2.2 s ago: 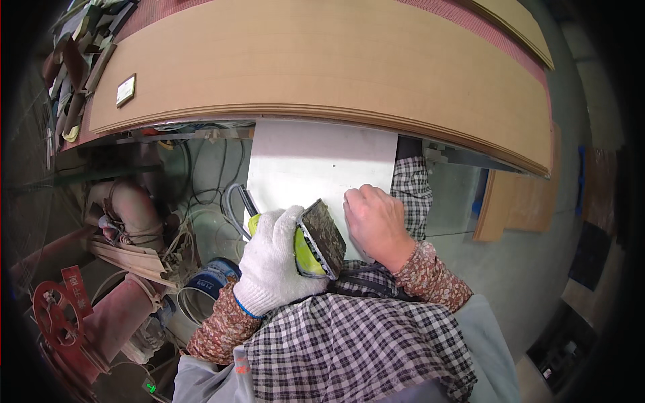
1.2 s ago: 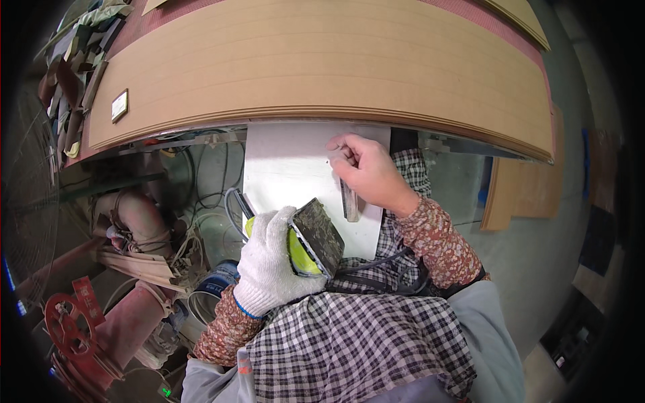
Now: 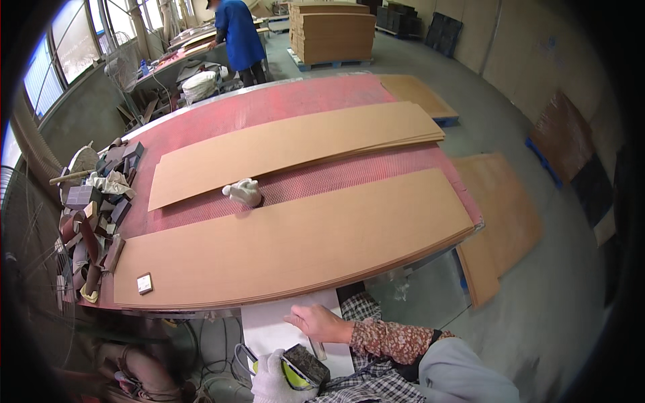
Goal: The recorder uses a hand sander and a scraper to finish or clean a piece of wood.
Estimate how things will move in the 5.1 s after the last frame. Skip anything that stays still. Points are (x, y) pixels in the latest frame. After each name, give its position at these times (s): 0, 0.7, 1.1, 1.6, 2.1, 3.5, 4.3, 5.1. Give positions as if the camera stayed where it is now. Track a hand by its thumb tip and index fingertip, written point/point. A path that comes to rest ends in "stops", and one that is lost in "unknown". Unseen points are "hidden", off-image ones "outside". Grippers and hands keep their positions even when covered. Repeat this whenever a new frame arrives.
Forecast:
flat metal scraper: (317, 347) (317, 347) (317, 347) (317, 347) (303, 330) (327, 361) (322, 368) (326, 360)
left hand: (311, 379)/(286, 353) (303, 384)/(278, 352) (303, 385)/(273, 344) (307, 385)/(274, 340) (314, 382)/(279, 343) (316, 382)/(268, 348) (318, 391)/(268, 352) (319, 391)/(268, 353)
right hand: (285, 320)/(299, 319) (362, 327)/(363, 323) (537, 276)/(549, 274) (346, 338)/(358, 328) (306, 339)/(313, 333) (329, 364)/(337, 372) (323, 372)/(333, 379) (326, 365)/(335, 374)

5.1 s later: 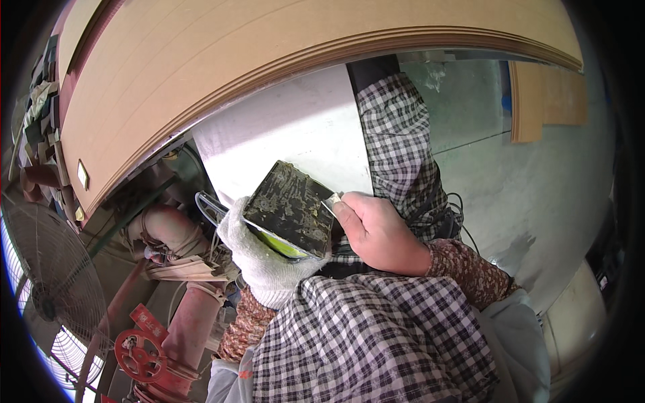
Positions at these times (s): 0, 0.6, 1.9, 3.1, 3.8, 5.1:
flat metal scraper: (333, 204) (330, 216) (328, 217) (322, 215) (328, 206) (325, 215)
right hand: (332, 211)/(347, 224) (335, 219)/(350, 231) (327, 223)/(348, 240) (324, 223)/(343, 236) (326, 212)/(347, 230) (324, 221)/(347, 235)

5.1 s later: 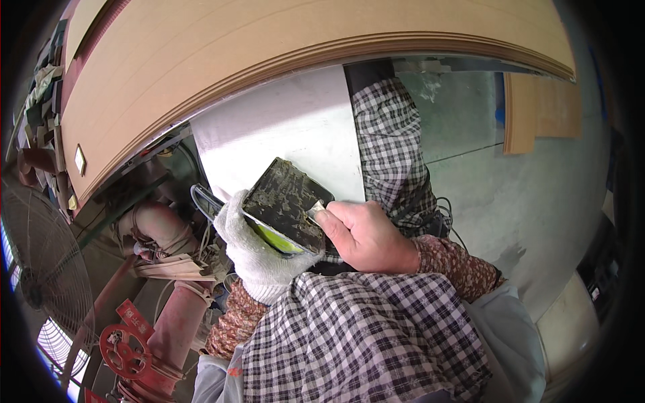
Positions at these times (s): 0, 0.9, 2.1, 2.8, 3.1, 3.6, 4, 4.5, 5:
flat metal scraper: (316, 212) (324, 218) (327, 226) (327, 229) (328, 235) (326, 236) (327, 234) (326, 231) (349, 211)
right hand: (316, 217)/(337, 233) (326, 219)/(348, 238) (324, 231)/(350, 248) (325, 236)/(353, 253) (326, 240)/(354, 254) (323, 243)/(349, 256) (324, 239)/(348, 254) (324, 238)/(348, 254) (342, 219)/(356, 230)

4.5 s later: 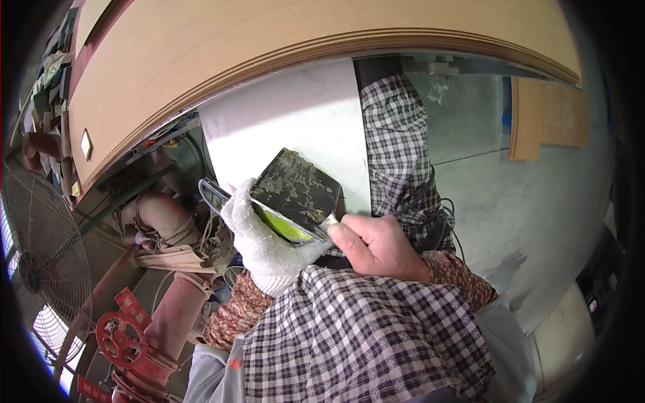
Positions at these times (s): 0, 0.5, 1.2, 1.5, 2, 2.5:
flat metal scraper: (330, 224) (354, 203) (285, 200) (278, 193) (344, 221) (361, 209)
right hand: (327, 230)/(351, 248) (346, 211)/(360, 223) (285, 223)/(298, 206) (279, 215)/(291, 196) (321, 243)/(318, 222) (340, 231)/(337, 212)

